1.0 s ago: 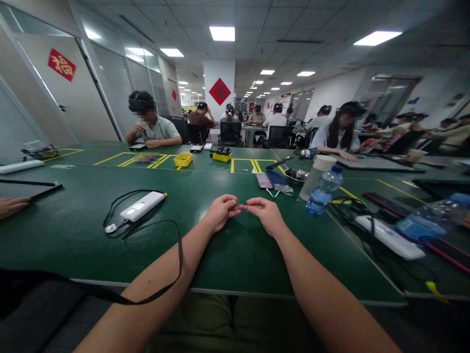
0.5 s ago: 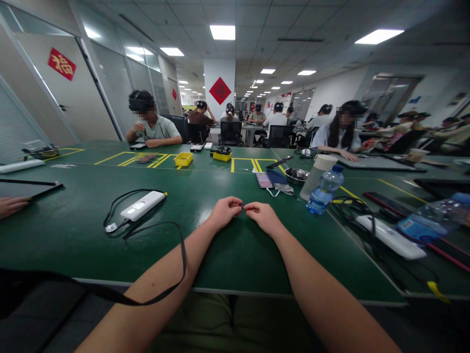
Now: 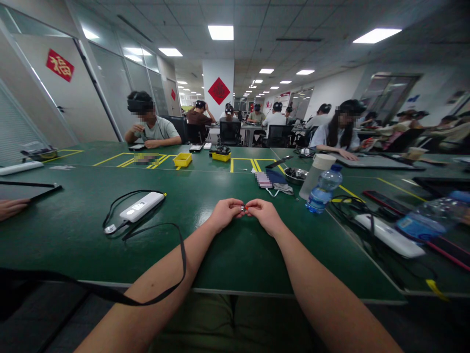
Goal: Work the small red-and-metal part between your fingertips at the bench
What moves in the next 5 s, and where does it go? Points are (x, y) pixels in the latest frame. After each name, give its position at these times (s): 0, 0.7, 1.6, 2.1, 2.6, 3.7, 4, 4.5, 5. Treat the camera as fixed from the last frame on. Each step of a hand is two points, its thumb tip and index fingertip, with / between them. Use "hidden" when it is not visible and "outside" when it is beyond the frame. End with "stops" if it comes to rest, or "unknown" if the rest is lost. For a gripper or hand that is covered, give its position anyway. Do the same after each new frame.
right hand: (248, 210)/(246, 207) (249, 208)/(248, 206) (251, 208)/(249, 207) (247, 212)/(249, 209) (254, 203)/(255, 199) (253, 184)/(250, 185) (244, 194)/(242, 193) (242, 213)/(242, 212) (252, 206)/(250, 206)

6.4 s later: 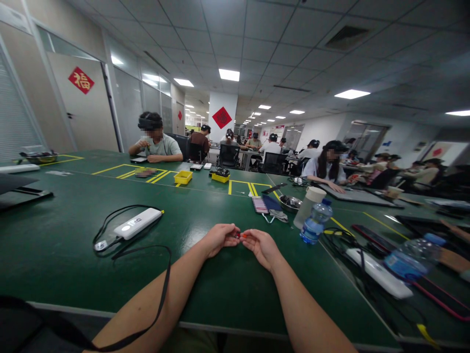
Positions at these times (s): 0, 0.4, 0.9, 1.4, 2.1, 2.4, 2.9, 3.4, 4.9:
left hand: (236, 227)/(239, 231) (239, 239)/(240, 232) (237, 235)/(239, 233) (237, 236)/(239, 232) (239, 238)/(242, 234) (237, 240)/(241, 234) (238, 239)/(243, 234) (238, 236)/(240, 234) (241, 237)/(241, 232)
right hand: (250, 230)/(247, 233) (246, 237)/(247, 233) (248, 233)/(246, 233) (246, 237)/(245, 234) stops

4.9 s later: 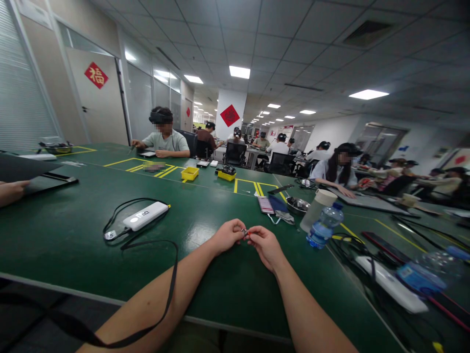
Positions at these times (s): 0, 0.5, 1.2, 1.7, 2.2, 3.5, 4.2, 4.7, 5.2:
left hand: (247, 236)/(247, 232) (247, 237)/(248, 233) (244, 233)/(248, 228) (245, 234)/(245, 233) (244, 234)/(245, 237) (248, 234)/(251, 231) (247, 243)/(244, 240) (196, 219)/(194, 221) (184, 225)/(180, 217)
right hand: (251, 236)/(251, 232) (252, 236)/(252, 232) (252, 234)/(253, 230) (247, 239)/(248, 233) (247, 239)/(245, 236) (246, 238)/(244, 225) (254, 230)/(251, 226) (254, 231)/(249, 233) (250, 233)/(247, 237)

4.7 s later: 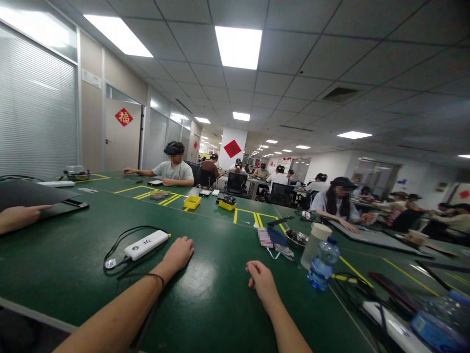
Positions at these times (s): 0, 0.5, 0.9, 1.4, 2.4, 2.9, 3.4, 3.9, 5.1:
left hand: (195, 249)/(193, 251) (183, 255)/(180, 246) (200, 259)/(194, 248) (239, 277)/(245, 269) (239, 274)/(245, 272) (239, 272)/(240, 267) (237, 266)/(241, 266) (240, 274)/(242, 268) (239, 274)/(242, 269)
right hand: (251, 264)/(247, 267) (247, 267)/(244, 271) (247, 267)/(245, 272) (254, 269)/(251, 267) (248, 286)/(247, 285) (247, 274)/(245, 272) (250, 269)/(247, 269) (245, 274)/(244, 271) (246, 274)/(245, 270)

